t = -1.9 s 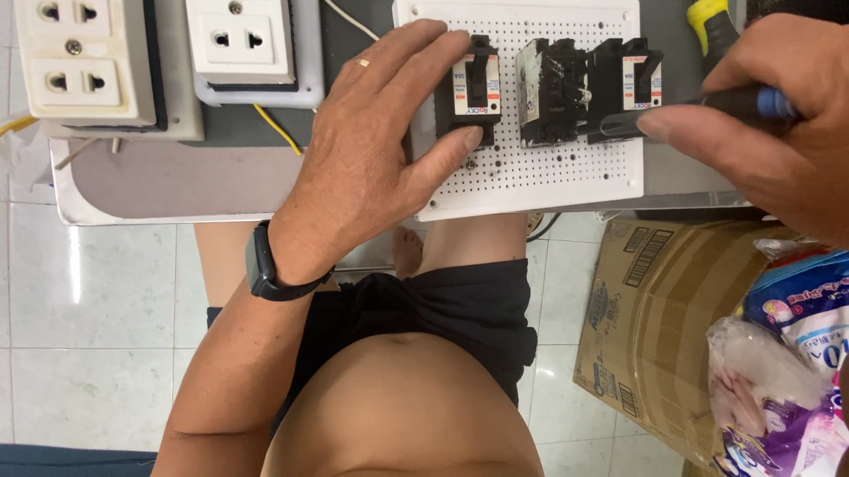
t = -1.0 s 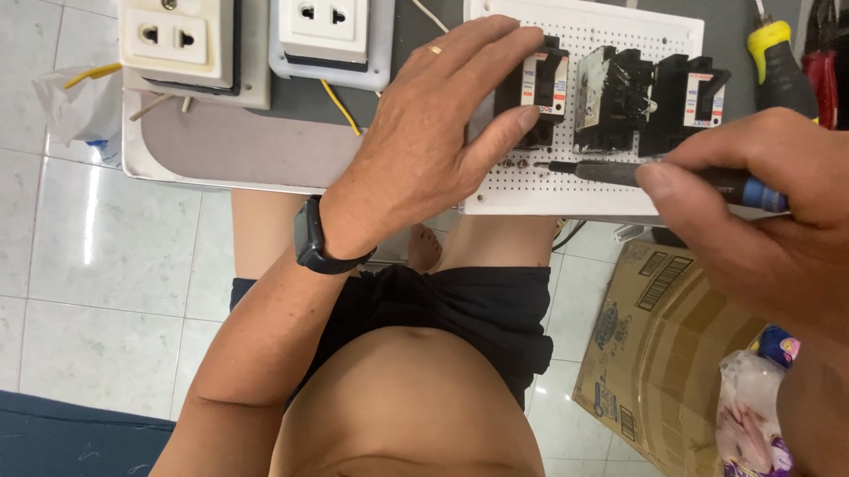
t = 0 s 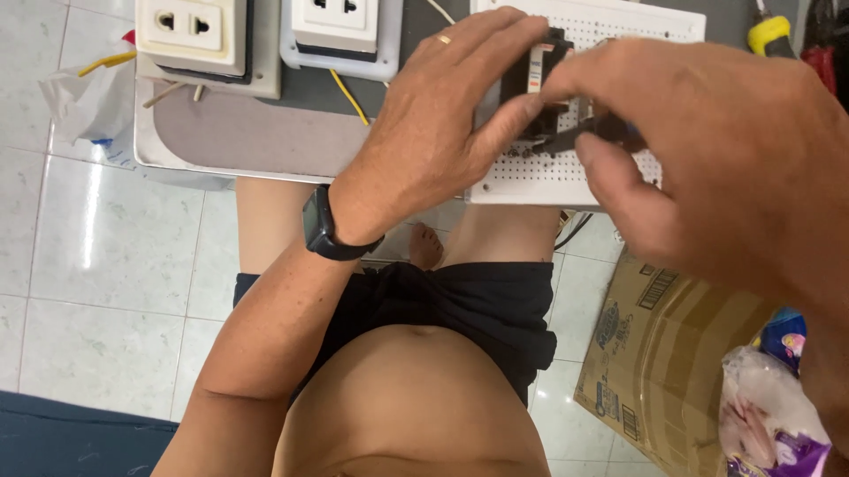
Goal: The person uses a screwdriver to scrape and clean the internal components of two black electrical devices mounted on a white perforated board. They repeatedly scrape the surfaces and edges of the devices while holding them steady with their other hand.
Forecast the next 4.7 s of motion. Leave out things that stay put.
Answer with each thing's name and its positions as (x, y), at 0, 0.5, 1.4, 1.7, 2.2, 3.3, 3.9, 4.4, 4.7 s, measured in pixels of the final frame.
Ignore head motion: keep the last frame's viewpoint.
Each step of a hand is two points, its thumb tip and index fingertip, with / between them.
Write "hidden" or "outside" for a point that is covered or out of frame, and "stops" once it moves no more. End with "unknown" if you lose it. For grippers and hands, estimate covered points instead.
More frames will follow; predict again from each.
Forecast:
black precision screwdriver with blue cap: (597, 131) (613, 122) (609, 123) (609, 120) (614, 131) (624, 126) (704, 131) (700, 147) (707, 146)
left hand: (535, 98)/(541, 25) (533, 100)/(539, 24) (527, 95)/(533, 27) (520, 85)/(534, 24) (519, 85)/(533, 26) (523, 88)/(535, 26) stops
right hand: (597, 133)/(553, 89) (585, 95)/(589, 92) (582, 116)/(583, 59) (580, 111)/(580, 30) (580, 145)/(594, 46) (609, 128)/(591, 54) (716, 152)/(728, 52) (699, 170)/(736, 106) (704, 171)/(734, 115)

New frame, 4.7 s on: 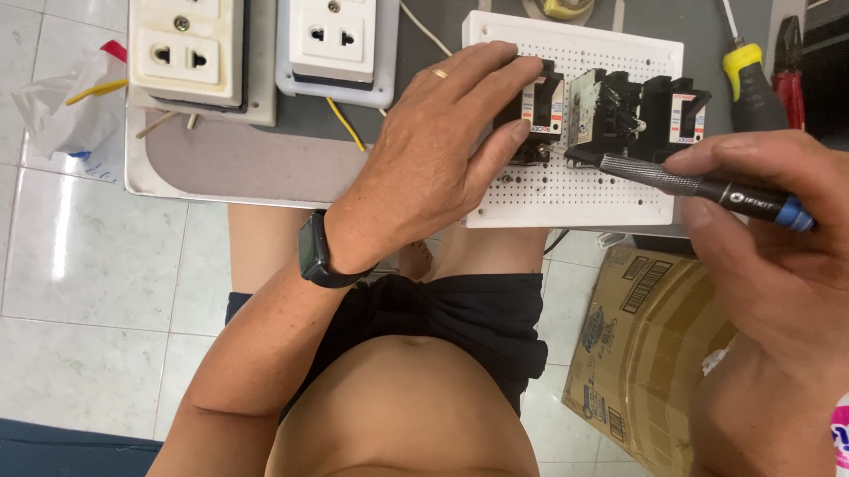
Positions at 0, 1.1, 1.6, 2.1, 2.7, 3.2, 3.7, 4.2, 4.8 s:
black precision screwdriver with blue cap: (690, 184) (670, 144) (630, 125) (643, 120) (641, 140) (638, 112) (627, 130) stops
right hand: (687, 206)/(714, 157) (660, 142)/(653, 61) (608, 80)/(606, 21) (598, 99)/(594, 48) (605, 122)/(555, 82) (607, 85)/(576, 55) (586, 113)/(614, 110) (577, 102)/(590, 83) (581, 100)/(576, 75)

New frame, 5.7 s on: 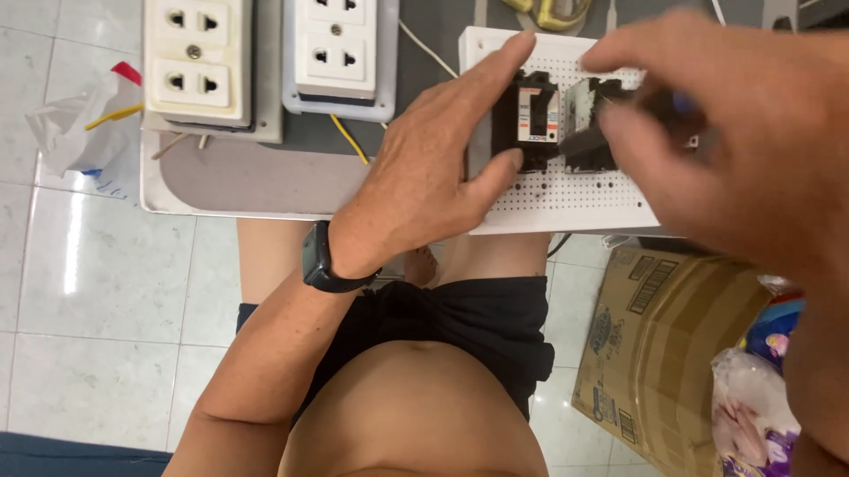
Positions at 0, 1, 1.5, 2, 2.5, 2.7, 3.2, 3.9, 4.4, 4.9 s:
black precision screwdriver with blue cap: (624, 123) (612, 143) (613, 154) (632, 144) (641, 157) (643, 148) (637, 156) (621, 165) (632, 143) (635, 127)
left hand: (505, 159)/(523, 39) (510, 155)/(532, 71) (512, 154)/(532, 76) (513, 154)/(536, 80) stops
right hand: (610, 100)/(595, 66) (595, 140)/(576, 85) (586, 169)/(551, 110) (610, 112)/(580, 87) (593, 151)/(585, 99) (586, 149)/(640, 122) (596, 177)/(625, 130) (615, 177)/(567, 109) (601, 135)/(586, 73) (593, 120)/(583, 56)

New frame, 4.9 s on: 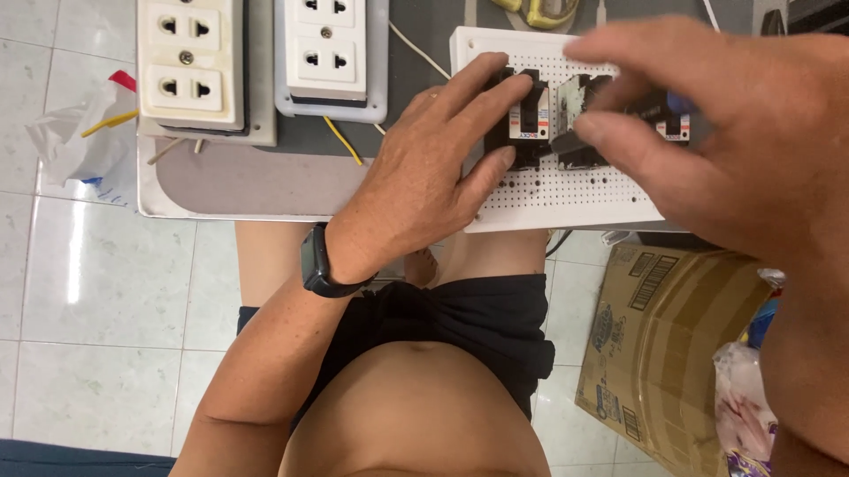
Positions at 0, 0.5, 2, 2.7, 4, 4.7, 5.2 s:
black precision screwdriver with blue cap: (621, 121) (629, 143) (617, 135) (616, 135) (629, 114) (613, 120) (599, 136)
left hand: (503, 151)/(522, 81) (504, 150)/(522, 82) (504, 151)/(524, 81) (504, 151)/(521, 82) (504, 190)/(492, 103) (501, 199)/(492, 111) (502, 200)/(493, 118)
right hand: (579, 115)/(567, 51) (593, 141)/(646, 130) (588, 114)/(583, 57) (607, 143)/(587, 63) (574, 83)/(602, 35) (601, 102)/(569, 62) (600, 116)/(571, 63)

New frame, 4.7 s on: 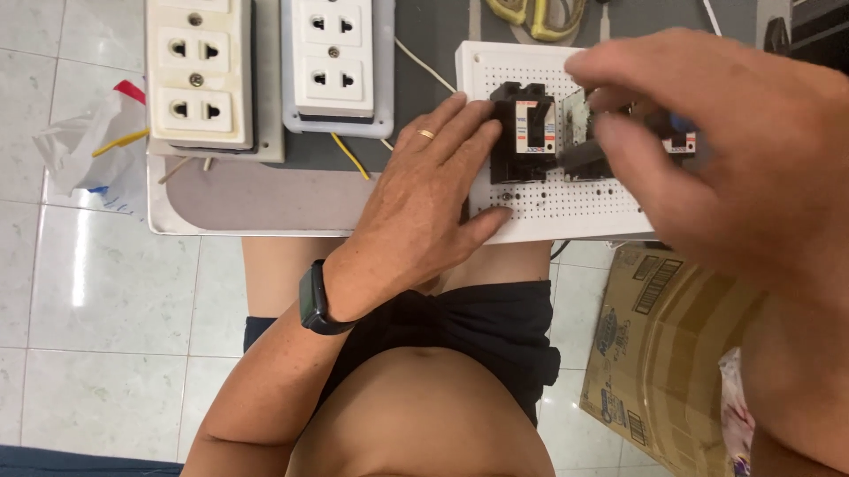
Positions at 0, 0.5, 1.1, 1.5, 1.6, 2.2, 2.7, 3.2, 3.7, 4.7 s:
black precision screwdriver with blue cap: (617, 143) (603, 157) (606, 157) (620, 167) (633, 173) hidden hidden (639, 150) (623, 169) (635, 157)
left hand: (505, 213)/(496, 127) (506, 215)/(497, 135) (493, 246)/(494, 184) (510, 258)/(505, 220) (513, 258)/(509, 224) (513, 258)/(508, 228) (508, 249)/(506, 223) (512, 259)/(508, 229) (512, 259)/(507, 232) (510, 266)/(503, 234)
right hand: (605, 124)/(573, 87) (604, 137)/(574, 86) (595, 137)/(572, 74) (591, 135)/(603, 119) (609, 157)/(595, 111) (571, 161)/(600, 163) (579, 160)/(578, 146) (609, 151)/(614, 68) (624, 162)/(598, 114) (606, 161)/(670, 141)

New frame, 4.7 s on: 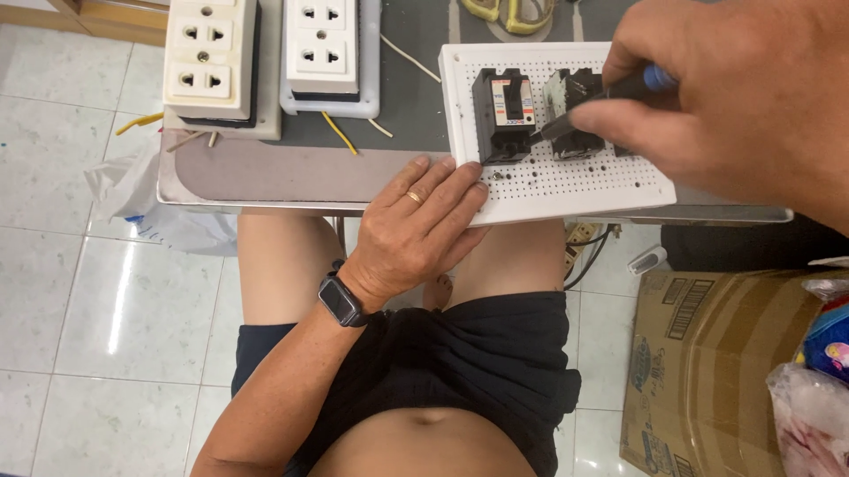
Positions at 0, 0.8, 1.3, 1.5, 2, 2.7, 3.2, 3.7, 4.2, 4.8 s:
black precision screwdriver with blue cap: (604, 103) (604, 153) (575, 146) (543, 134) (555, 129) (541, 140) (545, 136) stops
right hand: (576, 111)/(635, 83) (588, 131)/(617, 131) (549, 114)/(575, 122) (550, 124)/(514, 90) (541, 109)/(534, 90) (525, 142)/(504, 86) (555, 110)/(512, 88) (517, 102)/(522, 78) (517, 130)/(503, 45) (521, 129)/(506, 57)

